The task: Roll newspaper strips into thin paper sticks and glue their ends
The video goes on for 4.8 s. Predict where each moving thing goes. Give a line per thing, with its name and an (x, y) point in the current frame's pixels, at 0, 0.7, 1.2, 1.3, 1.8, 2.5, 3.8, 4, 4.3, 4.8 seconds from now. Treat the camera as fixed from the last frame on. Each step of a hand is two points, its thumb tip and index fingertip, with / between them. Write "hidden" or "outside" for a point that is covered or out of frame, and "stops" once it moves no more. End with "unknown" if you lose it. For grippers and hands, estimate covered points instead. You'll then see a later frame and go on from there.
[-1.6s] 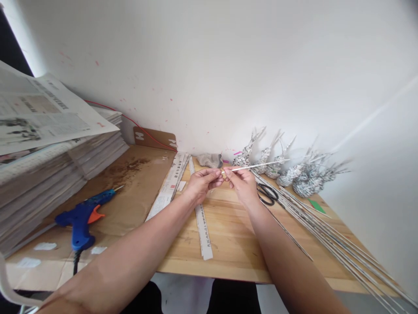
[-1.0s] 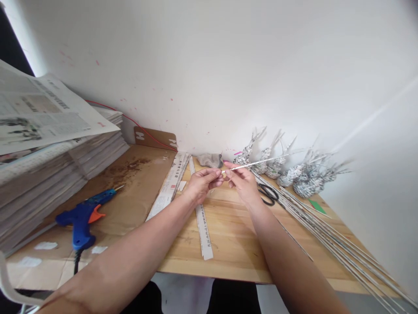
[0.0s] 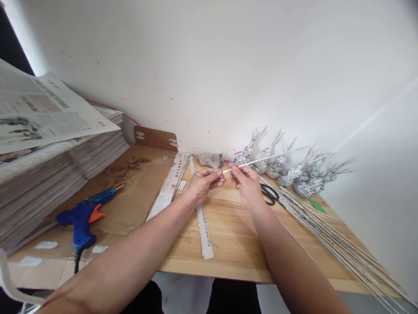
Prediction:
thin rolled paper stick: (251, 163) (250, 163) (252, 163) (253, 163) (248, 164) (221, 173) (220, 176) (220, 175) (221, 178) (222, 179)
right hand: (232, 167)/(229, 167) (239, 163)/(235, 165) (241, 162)/(238, 169) (241, 162)/(237, 166) (225, 174)/(226, 180) (228, 177)/(224, 176) (222, 178)/(222, 178) (223, 177)/(222, 180) (221, 178)/(223, 179) (222, 178)/(222, 183)

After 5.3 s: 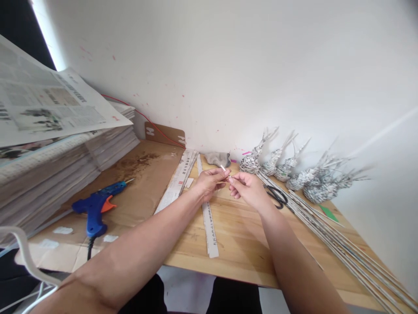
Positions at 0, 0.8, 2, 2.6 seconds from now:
thin rolled paper stick: (230, 179) (243, 209) (244, 224) (240, 225)
left hand: (230, 171)/(229, 172) (234, 176)/(233, 175) (236, 182)/(232, 178) (237, 182)/(233, 178)
right hand: (228, 178)/(229, 183) (234, 174)/(234, 174) (235, 175)/(234, 178) (235, 176)/(235, 179)

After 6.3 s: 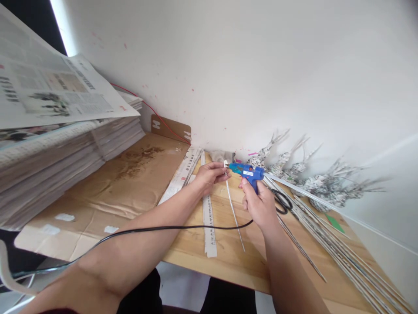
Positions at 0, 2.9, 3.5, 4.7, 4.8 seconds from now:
thin rolled paper stick: (233, 208) (228, 210) (237, 215) (244, 213) (245, 214)
blue hot glue gun: (251, 175) (112, 189) stops
left hand: (227, 170)/(225, 166) (229, 172)/(227, 170) (232, 173)/(230, 170) (234, 173)/(232, 173) (235, 173)/(232, 174)
right hand: (244, 180)/(241, 187) (219, 159)/(218, 164) (227, 184)/(229, 188) (231, 182)/(228, 188) (232, 181)/(228, 188)

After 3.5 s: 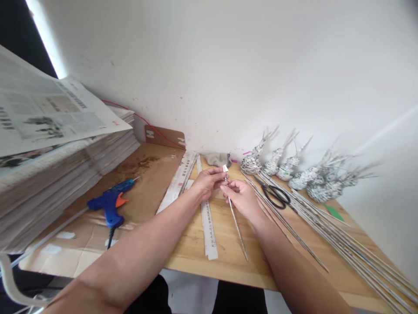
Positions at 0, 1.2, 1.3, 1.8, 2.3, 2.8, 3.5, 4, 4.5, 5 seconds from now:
thin rolled paper stick: (234, 215) (241, 212) (242, 213) (243, 216) (245, 217) (242, 215) (249, 218) (244, 215) (244, 217) (245, 219)
right hand: (222, 185)/(225, 189) (225, 183)/(224, 189) (226, 183)/(223, 189) (226, 182)/(223, 188) (229, 180)/(224, 188) stops

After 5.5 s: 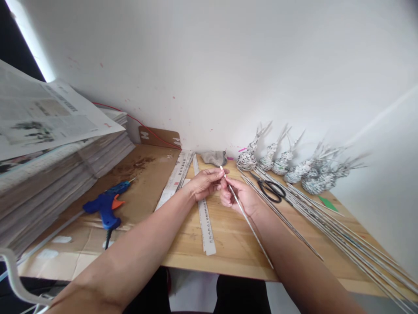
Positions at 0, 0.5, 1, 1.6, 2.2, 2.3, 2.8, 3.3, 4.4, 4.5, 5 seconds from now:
thin rolled paper stick: (246, 217) (246, 214) (247, 214) (249, 213) (242, 214) (241, 214) (239, 214) (231, 218) (279, 213) (289, 216) (278, 219)
left hand: (225, 173)/(228, 173) (224, 171)/(227, 174) (224, 172)/(226, 174) (225, 173)/(226, 174) (226, 173)/(226, 173) (226, 174)/(228, 173) (224, 172)/(225, 174) (224, 171)/(225, 173) (222, 169)/(222, 168) (222, 170)/(222, 168) (197, 153)/(203, 163)
right hand: (226, 177)/(226, 187) (228, 175)/(225, 185) (228, 176)/(226, 186) (229, 175)/(230, 185) (227, 176)/(224, 187) (227, 176)/(223, 188) (226, 176)/(222, 188) (223, 177)/(218, 190) (252, 195)/(248, 206) (257, 196)/(254, 207) (216, 195)/(221, 197)

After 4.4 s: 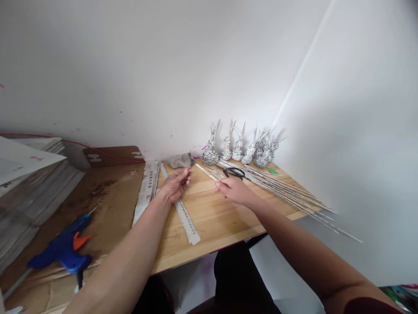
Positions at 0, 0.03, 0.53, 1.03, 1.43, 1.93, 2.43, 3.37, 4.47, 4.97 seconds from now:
long newspaper strip: (182, 212) (182, 212) (181, 214) (185, 196) (188, 191) (185, 203) (173, 181) (179, 175) (192, 189) (198, 182)
left hand: (188, 169)/(189, 168) (189, 169)/(189, 168) (160, 161)/(169, 169) (162, 165)/(165, 166) (170, 163)/(174, 170) (174, 167)/(170, 167) (162, 161)/(170, 170) (170, 160)/(178, 163) (189, 198)/(197, 190) (195, 220)/(211, 213)
right hand: (217, 182)/(217, 192) (221, 182)/(222, 191) (188, 193)/(195, 193) (180, 181)/(185, 182) (183, 178)/(181, 174) (184, 205)/(184, 209) (194, 162)/(194, 168) (210, 152)/(211, 149) unknown

